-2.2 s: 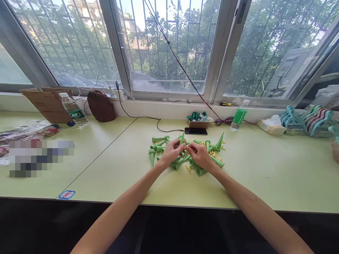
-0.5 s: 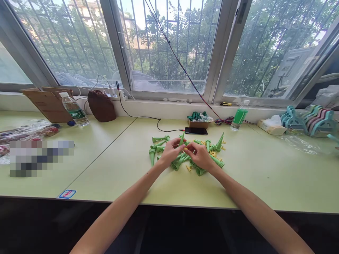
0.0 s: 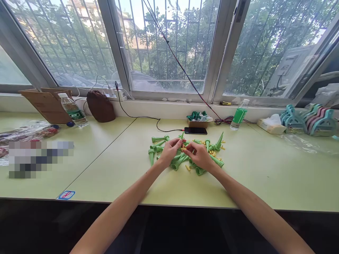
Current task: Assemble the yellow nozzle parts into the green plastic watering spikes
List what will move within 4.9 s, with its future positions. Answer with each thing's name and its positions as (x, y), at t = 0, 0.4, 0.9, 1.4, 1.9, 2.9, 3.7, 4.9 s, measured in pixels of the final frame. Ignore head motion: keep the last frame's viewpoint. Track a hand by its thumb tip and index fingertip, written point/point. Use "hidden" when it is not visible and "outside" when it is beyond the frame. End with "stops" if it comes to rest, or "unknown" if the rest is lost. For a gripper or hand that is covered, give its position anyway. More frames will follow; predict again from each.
green plastic watering spike: (181, 140) (182, 141) (182, 141) (182, 140) (182, 140) (183, 140) (186, 141) (217, 140)
left hand: (184, 140)/(187, 142) (184, 139)/(188, 141) (184, 139)/(188, 142) (185, 140)/(188, 141) (185, 141)/(187, 142) (185, 141)/(187, 142) (187, 142)/(190, 146) (191, 146)/(189, 150)
right hand: (183, 151)/(186, 152) (182, 152)/(186, 153) (181, 153)/(185, 156) (183, 151)/(187, 155) (184, 150)/(193, 157) (185, 149)/(191, 158) (193, 142)/(193, 149) (219, 130)/(221, 136)

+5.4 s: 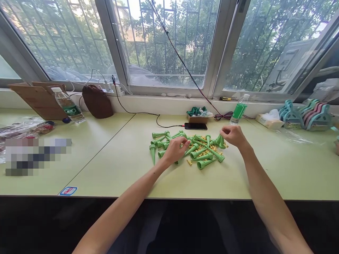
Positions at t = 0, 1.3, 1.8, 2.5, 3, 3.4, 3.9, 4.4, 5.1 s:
green plastic watering spike: hidden hidden (195, 143) (191, 140) (186, 137) (181, 137) (174, 135) stops
small yellow nozzle: (189, 162) (189, 162) (189, 162) (189, 162) (189, 162) (189, 162) (189, 162) (188, 160) (187, 151)
left hand: (191, 142)/(189, 147) (186, 142)/(186, 146) (187, 144)/(187, 147) (187, 139)/(186, 144) (187, 136)/(186, 142) (186, 134)/(185, 139) (177, 130)/(177, 136) stops
right hand: (221, 132)/(224, 136) (193, 147)/(191, 145) (194, 149)/(191, 146) (196, 138)/(193, 137) (189, 143)/(189, 138) (185, 149)/(187, 138) (187, 159)/(188, 156) (187, 164)/(188, 160) (186, 153)/(187, 153)

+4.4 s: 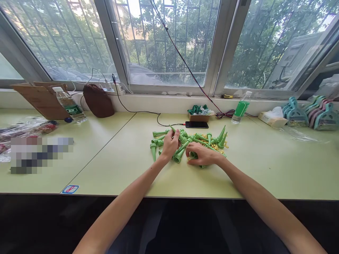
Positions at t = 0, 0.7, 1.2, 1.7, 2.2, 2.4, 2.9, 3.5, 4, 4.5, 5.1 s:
green plastic watering spike: (176, 133) (176, 133) (179, 134) (183, 135) (182, 135) (182, 135) (183, 135) (185, 136) (185, 136) (184, 135) (187, 137)
small yellow nozzle: (189, 159) (187, 149) (192, 137) (188, 137) (187, 138) (187, 138) (188, 138) hidden hidden hidden hidden
left hand: (180, 129)/(179, 136) (179, 129)/(179, 136) (184, 133)/(181, 139) (186, 135)/(184, 140) (186, 135)/(184, 139) (186, 135)/(185, 139) (187, 136)/(185, 140) (188, 137)/(185, 142) (189, 138)/(186, 143) (187, 136)/(184, 141) (190, 139)/(186, 145)
right hand: (188, 163)/(189, 159) (186, 151)/(187, 152) (193, 136)/(195, 137) (190, 140)/(187, 138) (190, 141)/(187, 141) (189, 141)/(187, 139) (190, 141)/(188, 138) (191, 139)/(189, 139) (191, 138)/(190, 141) (189, 141)/(189, 140) (191, 139)/(198, 147)

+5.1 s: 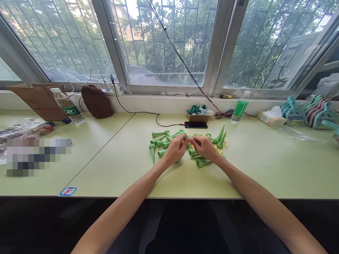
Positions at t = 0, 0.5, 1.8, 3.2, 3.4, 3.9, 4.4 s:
green plastic watering spike: (186, 138) (189, 138) (190, 138) (191, 139) (190, 132) (191, 134) (188, 140)
left hand: (189, 139)/(186, 146) (184, 132)/(185, 137) (190, 143)/(191, 136) (192, 140)/(190, 140) (192, 142)/(190, 137) (189, 137)/(186, 143) (186, 134)/(187, 154)
right hand: (190, 140)/(197, 147) (193, 135)/(195, 143) (194, 135)/(199, 143) (196, 134)/(197, 142) (196, 134)/(197, 142) (196, 134)/(196, 140) (193, 137)/(195, 145)

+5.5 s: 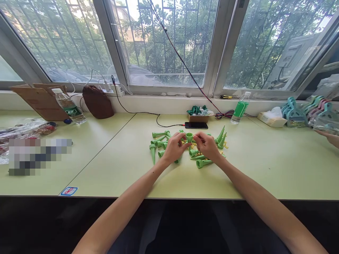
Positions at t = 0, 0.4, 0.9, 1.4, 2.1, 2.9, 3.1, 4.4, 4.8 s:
left hand: (192, 142)/(188, 138) (189, 136)/(188, 141) (184, 132)/(189, 151) (185, 132)/(192, 151) (190, 138)/(190, 135) (191, 142)/(194, 133) (191, 142)/(194, 136) (196, 147)/(189, 149) (194, 145)/(189, 146)

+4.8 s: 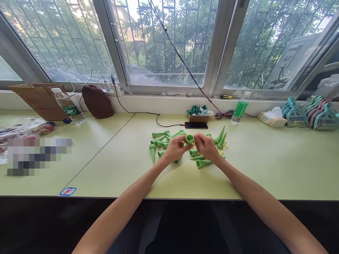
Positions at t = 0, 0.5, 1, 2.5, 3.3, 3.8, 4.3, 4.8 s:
left hand: (194, 145)/(189, 146) (187, 133)/(191, 152) (191, 139)/(188, 147) (187, 134)/(192, 153) (196, 145)/(189, 150) (195, 146)/(189, 149) (190, 142)/(187, 141) (187, 135)/(185, 143)

